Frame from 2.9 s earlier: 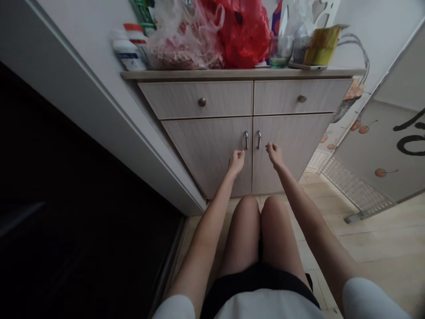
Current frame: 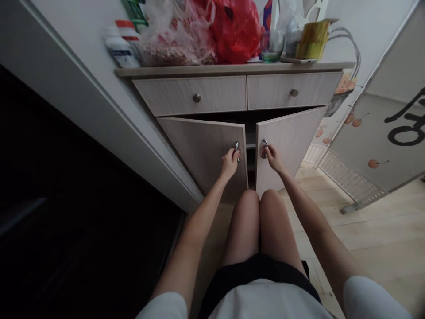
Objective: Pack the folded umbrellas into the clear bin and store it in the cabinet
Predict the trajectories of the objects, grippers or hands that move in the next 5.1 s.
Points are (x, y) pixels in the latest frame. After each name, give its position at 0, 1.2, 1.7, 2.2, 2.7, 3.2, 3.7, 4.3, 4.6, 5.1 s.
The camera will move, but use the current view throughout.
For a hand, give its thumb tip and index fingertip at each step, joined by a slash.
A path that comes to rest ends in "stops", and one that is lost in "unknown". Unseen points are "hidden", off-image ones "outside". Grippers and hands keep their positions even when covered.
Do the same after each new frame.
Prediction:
left cabinet door: (209, 158) (169, 184) (149, 189) (141, 183) stops
right cabinet door: (286, 149) (323, 167) (344, 164) (346, 160) stops
clear plastic bin: hidden (260, 133) (260, 133) (260, 133) (261, 132) (262, 132) (265, 132) (257, 178) (256, 182) (256, 182)
left hand: (237, 152)/(239, 156) (143, 210)/(145, 208) (118, 208)/(117, 209) unknown
right hand: (265, 147)/(262, 150) (353, 180)/(348, 180) (381, 177)/(377, 179) (379, 176)/(382, 165) (283, 135)/(281, 133) (280, 132)/(278, 135) (290, 139)/(289, 141) (288, 188)/(286, 189) (286, 191)/(284, 193) (281, 188)/(280, 185)

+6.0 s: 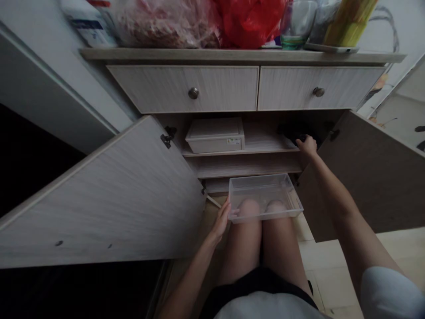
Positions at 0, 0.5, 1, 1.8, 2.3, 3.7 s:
black patterned folded umbrella: (294, 133) (272, 175) (261, 189) stops
dark plaid folded umbrella: hidden (303, 134) (303, 134) (303, 134) (300, 133) (262, 200)
right hand: (297, 141)/(301, 139) (296, 180)/(289, 172) (281, 190)/(272, 183) unknown

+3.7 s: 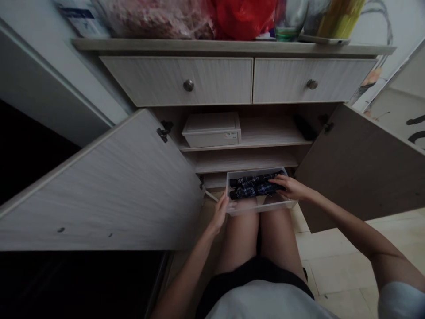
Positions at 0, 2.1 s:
blue plaid folded umbrella: (305, 128) (284, 157)
right hand: (277, 191)/(266, 183) (302, 163)/(301, 160)

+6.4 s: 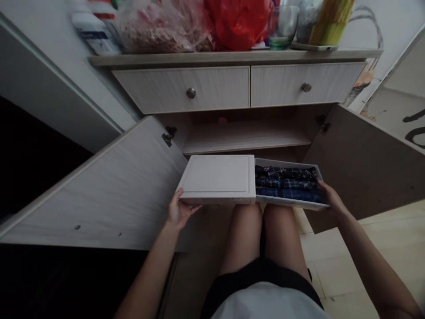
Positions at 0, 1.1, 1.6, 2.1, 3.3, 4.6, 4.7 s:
clear plastic bin: (287, 183) (258, 186) (254, 186) (254, 162) hidden hidden hidden
white plastic bin housing: (218, 178) (251, 184) (252, 184) (253, 160) (246, 135) (246, 126) (246, 126)
left hand: (184, 190)/(190, 185) (219, 196)/(222, 192) (219, 199)/(222, 194) (223, 173)/(227, 174) (235, 147)/(225, 140) (241, 133)/(235, 122) (241, 132)/(235, 121)
right hand: (315, 181)/(311, 181) (287, 175)/(278, 178) (291, 189)/(285, 181) (284, 164)/(283, 157) (271, 138)/(277, 127) (256, 131)/(257, 120) (255, 130)/(256, 120)

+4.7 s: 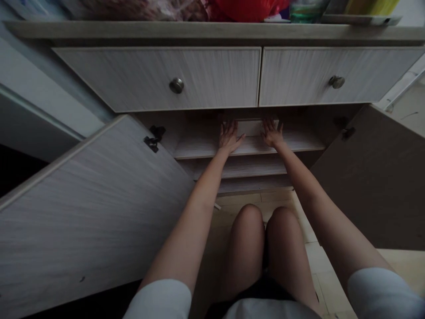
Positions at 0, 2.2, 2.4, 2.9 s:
left cabinet door: (100, 214) (176, 196) (192, 180) (207, 164)
right cabinet door: (380, 179) (347, 177) (337, 172) (304, 152)
white plastic bin housing: (250, 127) (260, 142) (260, 142) hidden
left hand: (244, 135)/(237, 121) (161, 250)/(156, 236) (203, 222)/(199, 208) (247, 167)/(243, 156)
right hand: (261, 132)/(263, 119) (401, 233)/(388, 220) (375, 227)/(365, 215) (283, 167)/(282, 166)

